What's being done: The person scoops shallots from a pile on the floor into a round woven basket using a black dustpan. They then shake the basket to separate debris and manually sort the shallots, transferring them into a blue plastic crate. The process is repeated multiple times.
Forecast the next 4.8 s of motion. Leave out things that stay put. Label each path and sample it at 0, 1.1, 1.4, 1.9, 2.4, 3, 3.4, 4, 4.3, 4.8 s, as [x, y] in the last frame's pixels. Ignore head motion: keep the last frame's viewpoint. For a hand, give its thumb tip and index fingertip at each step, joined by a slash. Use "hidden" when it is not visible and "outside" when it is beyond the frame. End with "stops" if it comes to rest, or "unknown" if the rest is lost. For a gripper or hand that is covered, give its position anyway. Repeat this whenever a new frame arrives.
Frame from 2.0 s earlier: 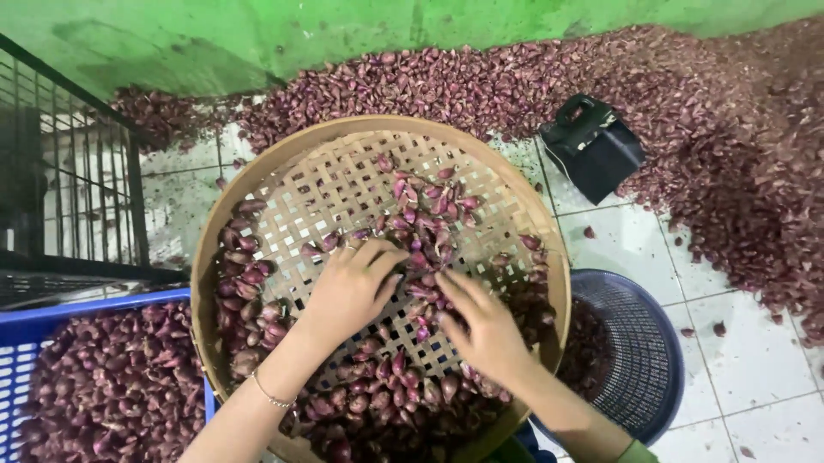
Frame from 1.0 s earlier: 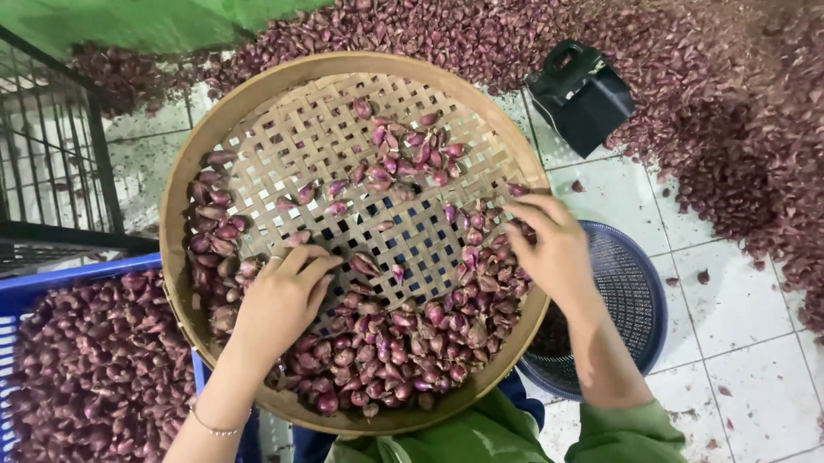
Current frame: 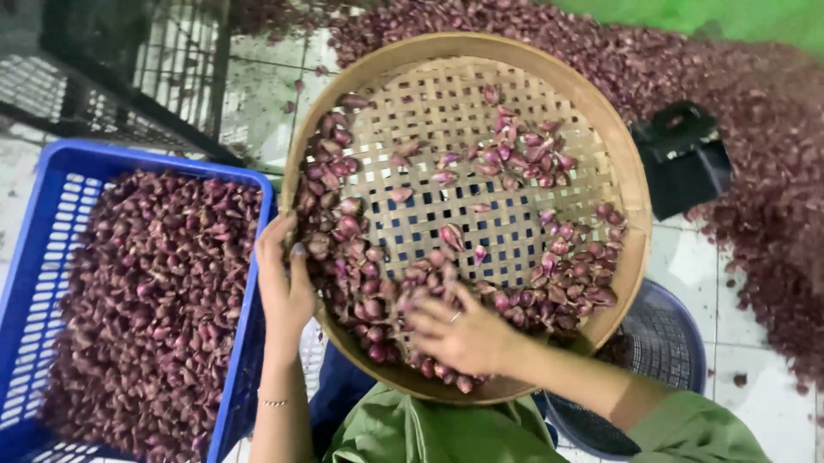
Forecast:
left hand: [293, 247]/[292, 218] [277, 246]/[276, 218] [301, 246]/[296, 227] [352, 312]/[345, 293] [345, 337]/[345, 332] [449, 328]/[447, 326] [319, 107]/[298, 86] [536, 261]/[560, 258] [494, 249]/[497, 253] [372, 254]/[377, 232]
right hand: [434, 349]/[414, 344] [366, 322]/[365, 310] [442, 259]/[440, 255] [485, 316]/[485, 312] [539, 332]/[540, 327] [471, 340]/[472, 326] [539, 306]/[540, 293] [535, 315]/[532, 308] [653, 287]/[652, 278] [494, 250]/[488, 239]

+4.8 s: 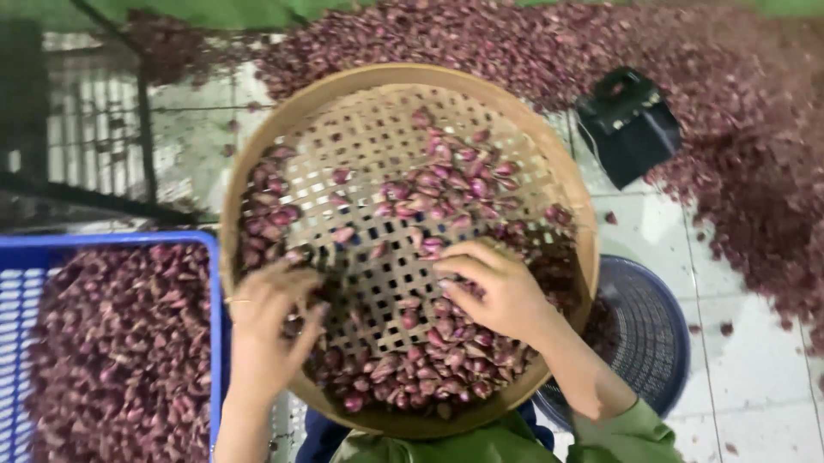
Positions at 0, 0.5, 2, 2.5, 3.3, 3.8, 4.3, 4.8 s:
left hand: [324, 307]/[324, 286] [219, 306]/[216, 282] [294, 296]/[283, 278] [343, 328]/[341, 310] [330, 352]/[331, 334] [383, 275]/[390, 260] [454, 224]/[484, 205] [444, 221]/[457, 214]
right hand: [447, 278]/[439, 268] [261, 265]/[249, 201] [490, 275]/[487, 275] [433, 314]/[426, 302] [437, 305]/[433, 295] [486, 261]/[491, 226] [416, 348]/[406, 337] [427, 348]/[433, 334]

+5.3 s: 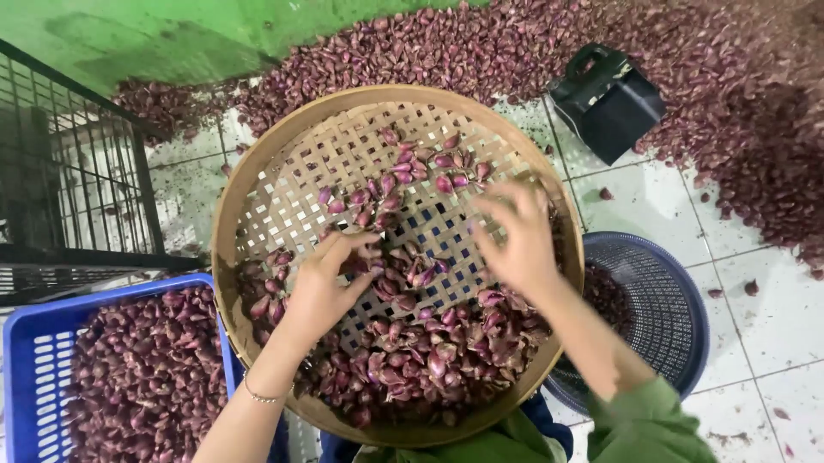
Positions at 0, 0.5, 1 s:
left hand: [374, 271]/[378, 244] [398, 288]/[395, 270] [371, 283]/[380, 276]
right hand: [468, 225]/[466, 214] [406, 284]/[394, 257] [409, 294]/[414, 289]

